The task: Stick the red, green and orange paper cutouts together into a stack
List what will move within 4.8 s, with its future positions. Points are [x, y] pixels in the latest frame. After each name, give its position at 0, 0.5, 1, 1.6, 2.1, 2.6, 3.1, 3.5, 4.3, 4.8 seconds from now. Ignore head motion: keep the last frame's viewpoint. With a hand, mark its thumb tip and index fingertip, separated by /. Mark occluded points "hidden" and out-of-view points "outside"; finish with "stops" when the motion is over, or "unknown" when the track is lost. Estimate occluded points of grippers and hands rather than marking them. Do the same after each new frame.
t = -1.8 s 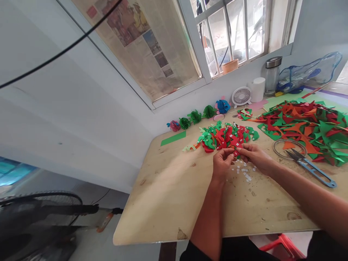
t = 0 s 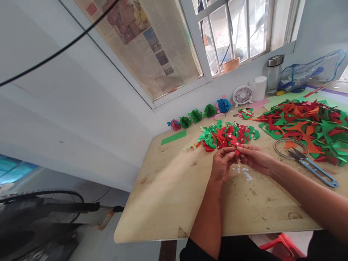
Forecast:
stack of paper cutouts with red top: [233, 149] [233, 149] [231, 149] [228, 151] [231, 153] [233, 153] [231, 152] [235, 155] [237, 159] [235, 159]
left hand: [236, 154]/[235, 150] [235, 154]/[234, 151] [229, 150]/[229, 148] [229, 149]/[226, 150] [235, 150]/[234, 152] [235, 150]/[235, 152] [231, 151]/[229, 152] [234, 151]/[233, 153] stops
right hand: [237, 149]/[237, 151] [236, 150]/[236, 152] [235, 150]/[239, 156] [236, 148]/[238, 149] [235, 153]/[239, 158] [237, 154]/[238, 158] [238, 152]/[241, 158] [243, 147]/[241, 148] [234, 151]/[237, 153] [236, 152]/[239, 156]

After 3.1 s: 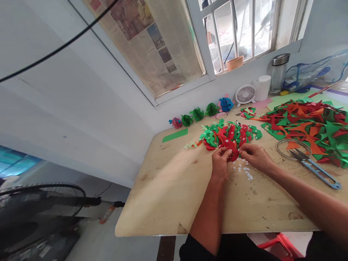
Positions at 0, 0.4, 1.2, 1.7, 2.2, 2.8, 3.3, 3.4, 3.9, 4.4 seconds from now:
stack of paper cutouts with red top: [232, 151] [236, 154] [239, 158] stops
left hand: [233, 150]/[231, 151] [235, 150]/[235, 152] [235, 149]/[234, 150] [236, 152]/[237, 151] stops
right hand: [239, 152]/[243, 157] [245, 146]/[243, 148] [236, 150]/[238, 152] [238, 151]/[240, 156] [237, 151]/[243, 156] [236, 152]/[240, 157] stops

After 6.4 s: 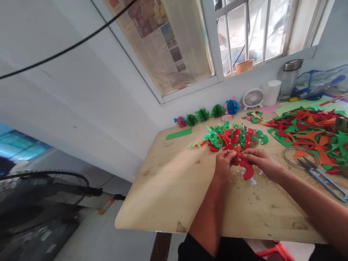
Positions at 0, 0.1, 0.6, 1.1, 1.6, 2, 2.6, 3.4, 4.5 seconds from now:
stack of paper cutouts with red top: [246, 166] [246, 166] [246, 166] [247, 166] [247, 167] [247, 163] [247, 160] [245, 158] [224, 151]
left hand: [237, 152]/[237, 156] [237, 151]/[237, 156] [239, 152]/[238, 155] [242, 152]/[240, 156] [240, 153]/[238, 155] [236, 149]/[239, 154] [237, 158]/[234, 144] [244, 154]/[243, 157] [221, 148]/[220, 150]
right hand: [241, 155]/[242, 160] [241, 155]/[243, 160] [241, 154]/[242, 159] [241, 155]/[242, 160] [242, 154]/[243, 159] [243, 151]/[244, 156] [245, 148]/[246, 152] [244, 149]/[245, 151] [242, 149]/[239, 149]

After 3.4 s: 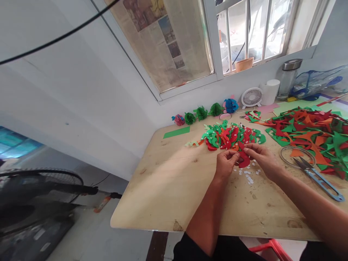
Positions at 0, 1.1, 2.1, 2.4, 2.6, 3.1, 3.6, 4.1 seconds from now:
stack of paper cutouts with red top: [243, 157] [222, 151] [221, 150] [222, 150] [223, 150] [225, 151] stops
red paper cutout with white tape dots: [234, 135] [234, 135] [230, 130] [234, 137] [234, 141] [232, 144] [230, 147] [230, 149]
left hand: [242, 153]/[241, 157] [219, 147]/[218, 150] [217, 146]/[218, 149] [217, 146]/[217, 149] [219, 146]/[219, 149] [224, 147]/[223, 149] [227, 148]/[227, 150] [227, 147]/[229, 149]
right hand: [242, 149]/[242, 151] [240, 148]/[237, 148] [232, 130]/[231, 132] [236, 137]/[236, 137] [240, 139]/[239, 140] [236, 144]/[238, 142] [233, 147]/[234, 145] [232, 148]/[233, 146]

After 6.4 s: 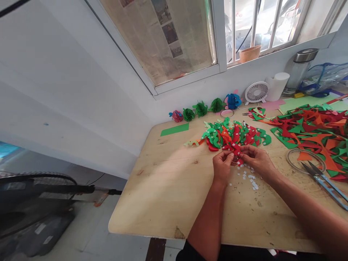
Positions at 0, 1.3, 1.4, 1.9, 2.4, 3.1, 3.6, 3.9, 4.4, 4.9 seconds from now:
left hand: [235, 153]/[235, 154] [235, 154]/[234, 155] [235, 154]/[234, 155] [231, 153]/[230, 152] [228, 153]/[227, 152] [230, 152]/[229, 152] [233, 152]/[234, 152] [241, 156]/[239, 152] [244, 159]/[243, 151] [242, 159]/[241, 150]

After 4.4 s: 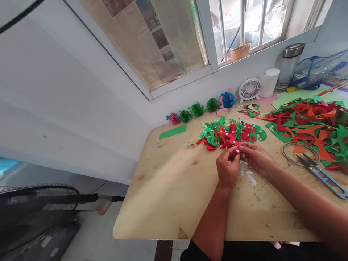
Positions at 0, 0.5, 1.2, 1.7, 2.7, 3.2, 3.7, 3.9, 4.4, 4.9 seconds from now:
stack of paper cutouts with red top: [233, 148] [233, 148] [230, 150] [230, 153] [235, 160] [237, 163] [237, 163] [237, 162] [235, 158] [233, 156]
red paper cutout with white tape dots: [235, 146] [235, 146] [231, 148] [231, 153] [237, 161] [239, 164] [239, 164] [240, 164] [237, 158] [234, 156]
left hand: [240, 156]/[239, 148] [239, 156]/[237, 147] [226, 148]/[223, 147] [227, 148]/[224, 148] [229, 153]/[228, 146] [227, 155]/[226, 151] [228, 155]/[226, 152] [228, 155]/[227, 152] [232, 153]/[230, 147] [226, 149]/[229, 150]
right hand: [239, 147]/[239, 146] [236, 150]/[237, 144] [232, 154]/[232, 144] [234, 152]/[231, 148] [234, 153]/[233, 157] stops

